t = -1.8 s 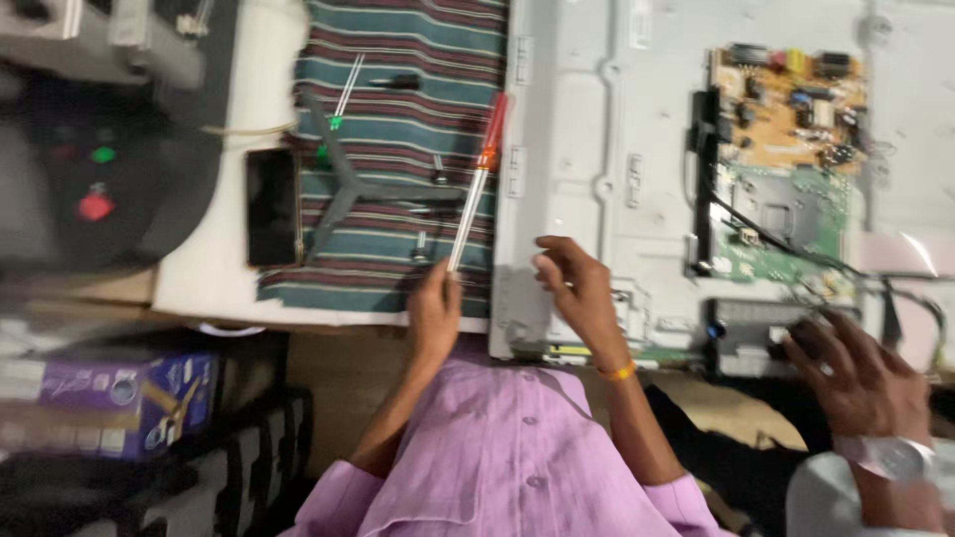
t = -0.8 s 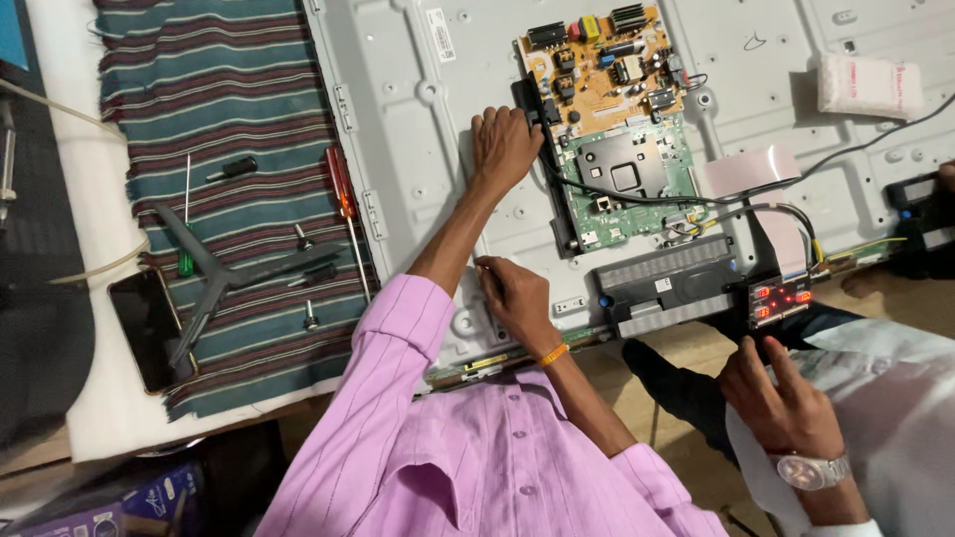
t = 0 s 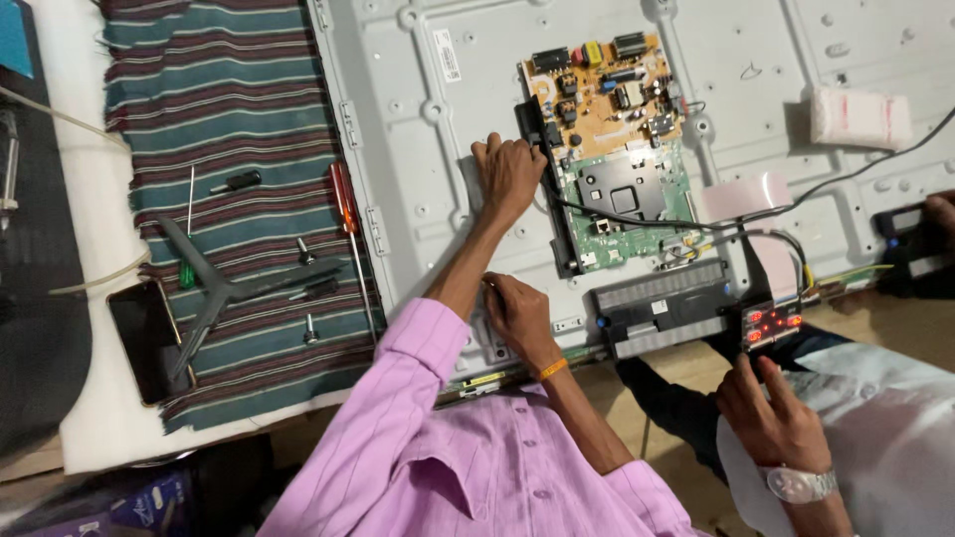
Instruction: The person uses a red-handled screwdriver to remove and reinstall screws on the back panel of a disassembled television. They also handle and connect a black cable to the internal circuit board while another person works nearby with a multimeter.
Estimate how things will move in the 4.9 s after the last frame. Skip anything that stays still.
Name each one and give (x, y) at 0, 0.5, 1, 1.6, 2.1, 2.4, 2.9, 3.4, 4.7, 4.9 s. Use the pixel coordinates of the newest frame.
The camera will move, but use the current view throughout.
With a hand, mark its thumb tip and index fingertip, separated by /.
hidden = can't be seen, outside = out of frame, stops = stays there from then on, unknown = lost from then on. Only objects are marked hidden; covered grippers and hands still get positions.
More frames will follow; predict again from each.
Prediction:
black power cable: (657, 224) (637, 212) (652, 222) stops
left hand: (540, 150)/(525, 165) (508, 140)/(491, 155) (479, 228)/(466, 237) (483, 231)/(471, 240) (487, 227)/(475, 238) (491, 227)/(479, 238) stops

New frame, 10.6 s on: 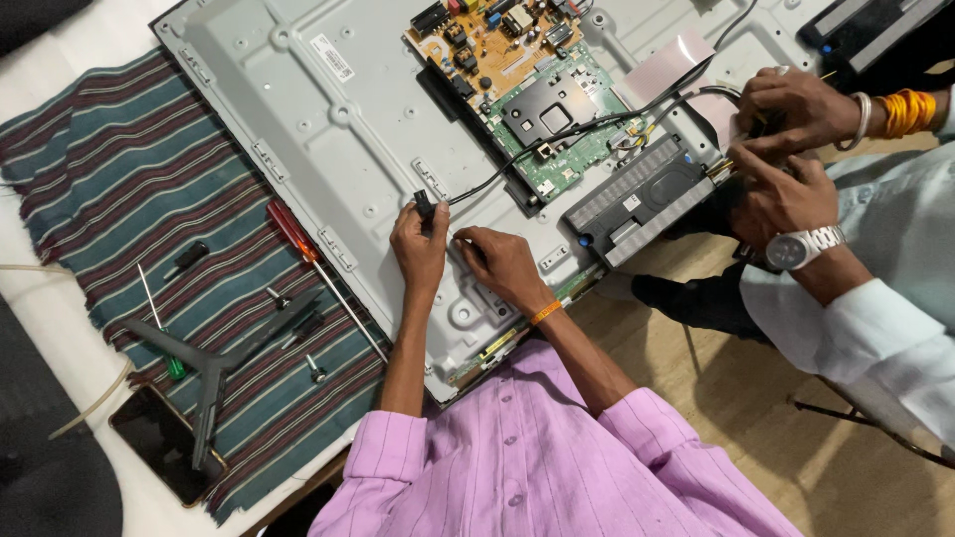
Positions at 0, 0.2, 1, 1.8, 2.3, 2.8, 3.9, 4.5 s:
left hand: (444, 203)/(437, 224) (444, 203)/(436, 222) (440, 204)/(437, 210) (438, 205)/(435, 211) (439, 206)/(436, 212) (429, 203)/(433, 204) (431, 203)/(436, 200) (436, 202)/(440, 199)

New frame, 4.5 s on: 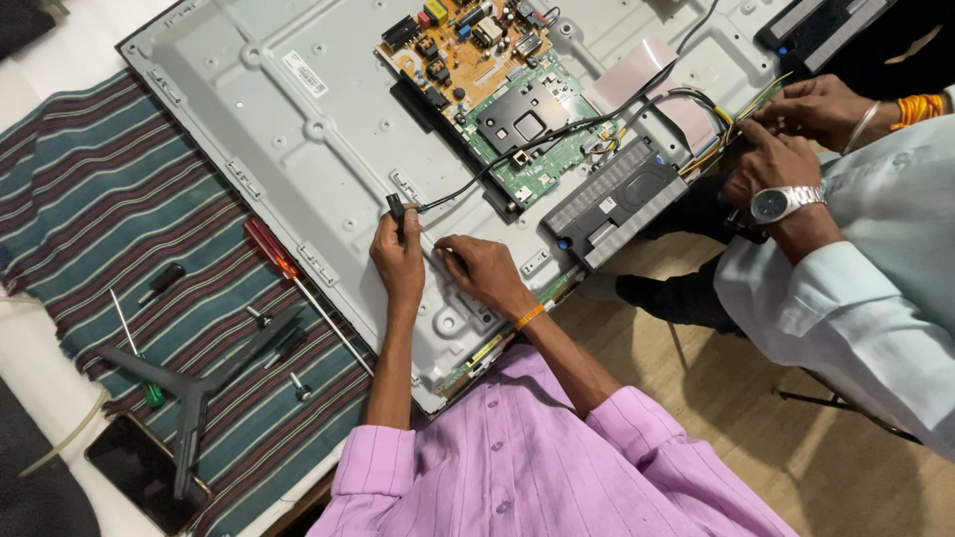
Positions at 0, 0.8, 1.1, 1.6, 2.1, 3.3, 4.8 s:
black power cable: (542, 136) (541, 136) (540, 137) (538, 140) (546, 139) (559, 148) (566, 163)
left hand: (412, 212)/(417, 208) (411, 211)/(417, 209) (407, 211)/(414, 207) (389, 195)/(399, 197) (400, 118)/(408, 124) (418, 115)/(424, 125) (426, 135)/(426, 140)
right hand: (444, 257)/(439, 248) (443, 256)/(439, 247) (443, 256)/(438, 247) (440, 253)/(436, 244) (446, 251)/(443, 242) (615, 173)/(616, 170) (624, 147)/(619, 137)

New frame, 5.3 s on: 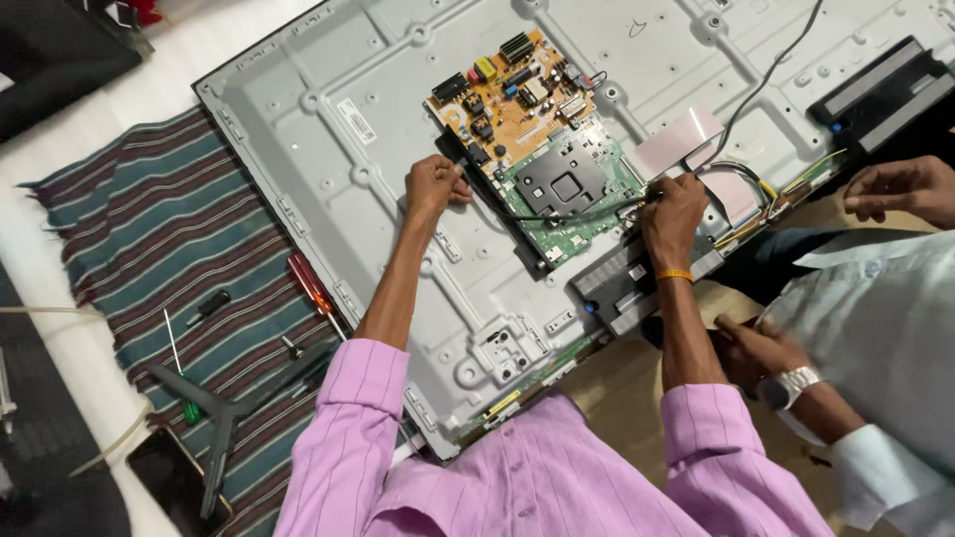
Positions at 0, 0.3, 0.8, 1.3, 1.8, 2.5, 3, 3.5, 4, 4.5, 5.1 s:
left hand: (459, 164)/(459, 173) (457, 161)/(456, 171) (454, 225)/(451, 225) (402, 385)/(395, 380) (421, 400)/(409, 390) (425, 386)/(406, 374) (369, 401)/(350, 393) (344, 397)/(329, 392) (342, 381)/(333, 379) (343, 386)/(336, 382) (338, 380)/(328, 383)
right hand: (657, 197)/(652, 191) (652, 196)/(646, 190) (660, 221)/(665, 197) (627, 331)/(626, 321) (641, 299)/(625, 305) (631, 295)/(614, 296) (582, 330)/(573, 328) (552, 370)/(551, 367) (559, 375)/(561, 371) (556, 377)/(554, 366) (528, 350)/(528, 337)

